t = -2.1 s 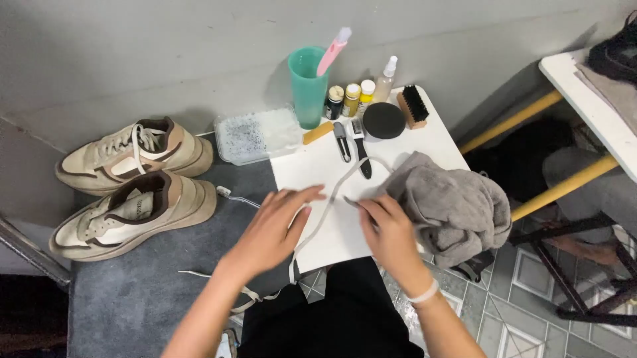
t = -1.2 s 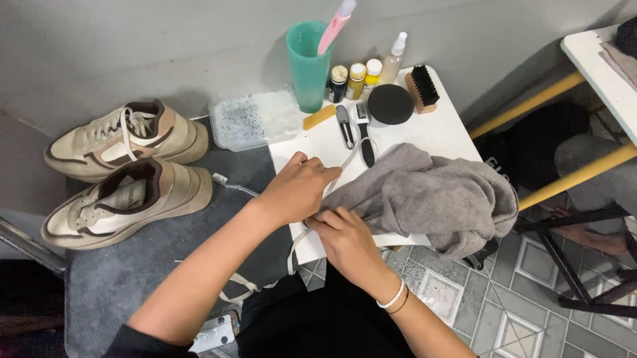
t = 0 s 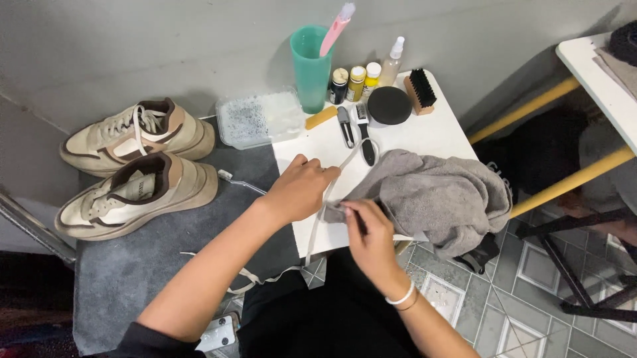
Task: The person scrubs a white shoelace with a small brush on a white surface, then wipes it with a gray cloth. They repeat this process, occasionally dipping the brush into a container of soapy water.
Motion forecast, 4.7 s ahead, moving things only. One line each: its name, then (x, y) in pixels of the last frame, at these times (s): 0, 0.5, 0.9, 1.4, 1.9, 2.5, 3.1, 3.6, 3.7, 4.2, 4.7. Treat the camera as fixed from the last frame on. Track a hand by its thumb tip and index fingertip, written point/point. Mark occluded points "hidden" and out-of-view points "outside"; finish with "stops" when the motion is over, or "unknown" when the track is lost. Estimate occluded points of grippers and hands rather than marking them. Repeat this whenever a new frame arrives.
gray cloth: (436, 200) (434, 200) (444, 201) (456, 194) stops
white shoelace: (312, 244) (315, 243) (316, 241) (315, 247) (301, 229) (309, 235) (311, 232) (310, 238) (310, 239) (312, 230) (312, 229)
small clear-handled toothbrush: (244, 184) (244, 184) (244, 184) (244, 184) (244, 184) (244, 184) (244, 184) (248, 184) (249, 186) (297, 151) (289, 117)
left hand: (317, 182)/(334, 178) (307, 185)/(336, 176) (323, 196)/(327, 179) (323, 196)/(324, 194) (312, 213)/(312, 204) (307, 241)/(312, 230) (306, 243)/(311, 232) (304, 243)/(307, 244) (303, 245)/(305, 249) (304, 244)/(310, 231) (304, 243)/(310, 230)
right hand: (347, 211)/(339, 207) (348, 235)/(338, 231) (378, 230)/(393, 220) (450, 218)/(454, 203) (407, 194)/(431, 160) (338, 197)/(338, 198) (327, 191)/(328, 172) (259, 203)/(263, 191) (259, 205)/(260, 194) (296, 156)/(288, 148) (318, 125)/(308, 131)

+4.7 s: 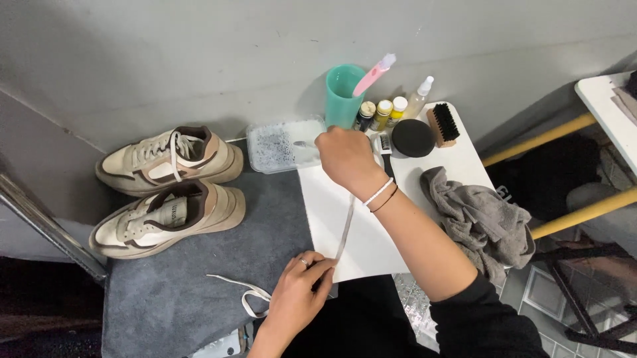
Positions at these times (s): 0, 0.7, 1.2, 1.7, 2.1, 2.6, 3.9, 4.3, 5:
small clear-handled toothbrush: (320, 147) (387, 228) (373, 249) (368, 256) (370, 255) (372, 248) (366, 263) (373, 242) (370, 251)
left hand: (329, 272)/(335, 259) (325, 259)/(332, 232) (338, 272)/(350, 228) (335, 276)/(349, 224) (336, 275)/(343, 228) stops
right hand: (345, 154)/(335, 160) (395, 241)/(382, 224) (383, 259)/(372, 248) (377, 268)/(365, 260) (379, 264)/(373, 267) (381, 263)/(372, 261) (375, 271)/(361, 262) (379, 259)/(365, 252) (377, 261)/(371, 264)

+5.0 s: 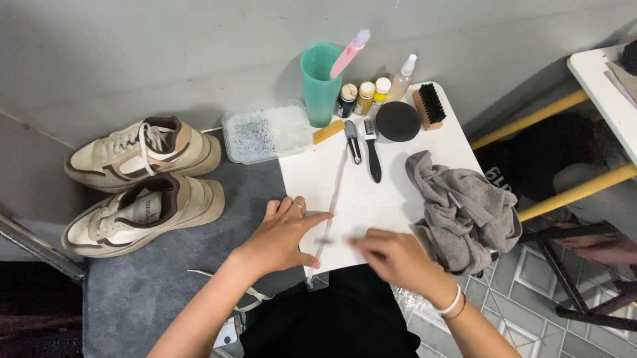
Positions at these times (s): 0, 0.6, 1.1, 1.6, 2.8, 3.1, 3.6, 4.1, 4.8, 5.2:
small clear-handled toothbrush: (352, 242) (360, 225) (356, 235) (346, 255) (349, 246) (360, 234) (351, 254) (348, 256) (350, 252) (361, 228)
left hand: (318, 269)/(327, 218) (317, 269)/(329, 212) (316, 270)/(329, 210) (319, 267)/(333, 206) (318, 274)/(329, 211) stops
right hand: (360, 252)/(354, 255) (368, 235)/(361, 240) (363, 248)/(355, 249) (351, 262)/(340, 255) (357, 257)/(349, 259) (365, 248)/(352, 245) (357, 261)/(347, 255) (355, 261)/(346, 265) (359, 262)/(346, 258) (370, 236)/(356, 237)

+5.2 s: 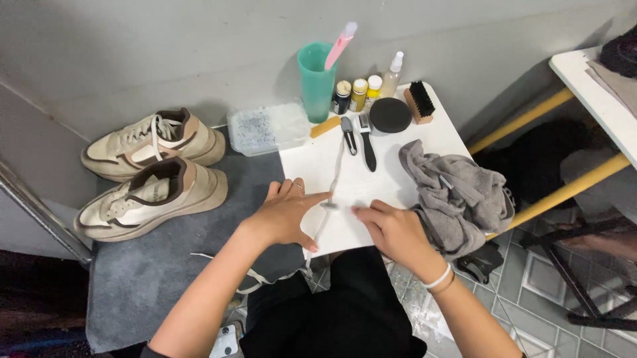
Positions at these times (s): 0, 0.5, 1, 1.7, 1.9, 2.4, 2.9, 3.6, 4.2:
small clear-handled toothbrush: (357, 211) (356, 212) (355, 212) (358, 217) (355, 224) (353, 218) (343, 239) (344, 236) (347, 232)
right hand: (366, 217)/(353, 219) (365, 221)/(354, 222) (363, 221)/(353, 224) (363, 226)/(354, 227) (361, 237)/(350, 235) (359, 225)/(353, 228) (349, 249)/(341, 241) (359, 241)/(346, 241) (356, 241)/(346, 243)

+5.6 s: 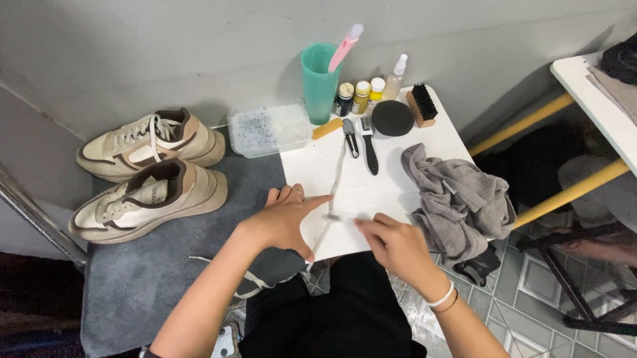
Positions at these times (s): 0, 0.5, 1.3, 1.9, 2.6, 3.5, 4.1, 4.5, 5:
small clear-handled toothbrush: (359, 223) (354, 220) (349, 236) (358, 218) (363, 194) (325, 131) (359, 217) (352, 228) (349, 229)
right hand: (365, 231)/(357, 232) (360, 229)/(353, 233) (353, 244)/(345, 238) (365, 228)/(360, 230) (366, 205)/(355, 200) (325, 131)/(318, 130) (368, 226)/(358, 223) (359, 237)/(352, 237) (358, 239)/(352, 242)

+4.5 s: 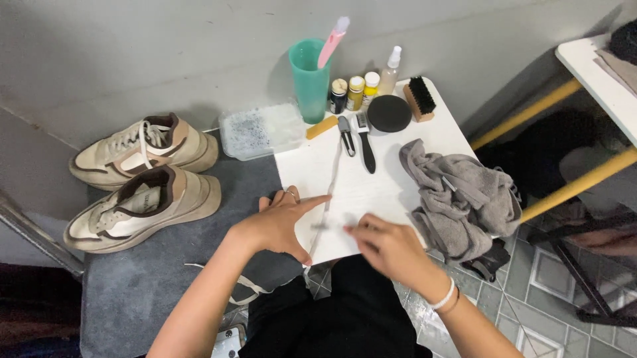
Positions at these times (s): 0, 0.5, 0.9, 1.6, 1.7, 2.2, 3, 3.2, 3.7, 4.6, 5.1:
small clear-handled toothbrush: (349, 230) (345, 231) (342, 241) (342, 236) (356, 215) (348, 232) (347, 232) (346, 233) (346, 243) (347, 224) (351, 222)
right hand: (357, 239)/(349, 239) (355, 241)/(349, 244) (351, 247)/(346, 251) (350, 247)/(346, 251) (364, 224)/(360, 227) (355, 242)/(352, 245) (354, 240)/(349, 243) (354, 242)/(348, 245) (354, 251)/(348, 253) (356, 231)/(350, 238) (363, 229)/(357, 238)

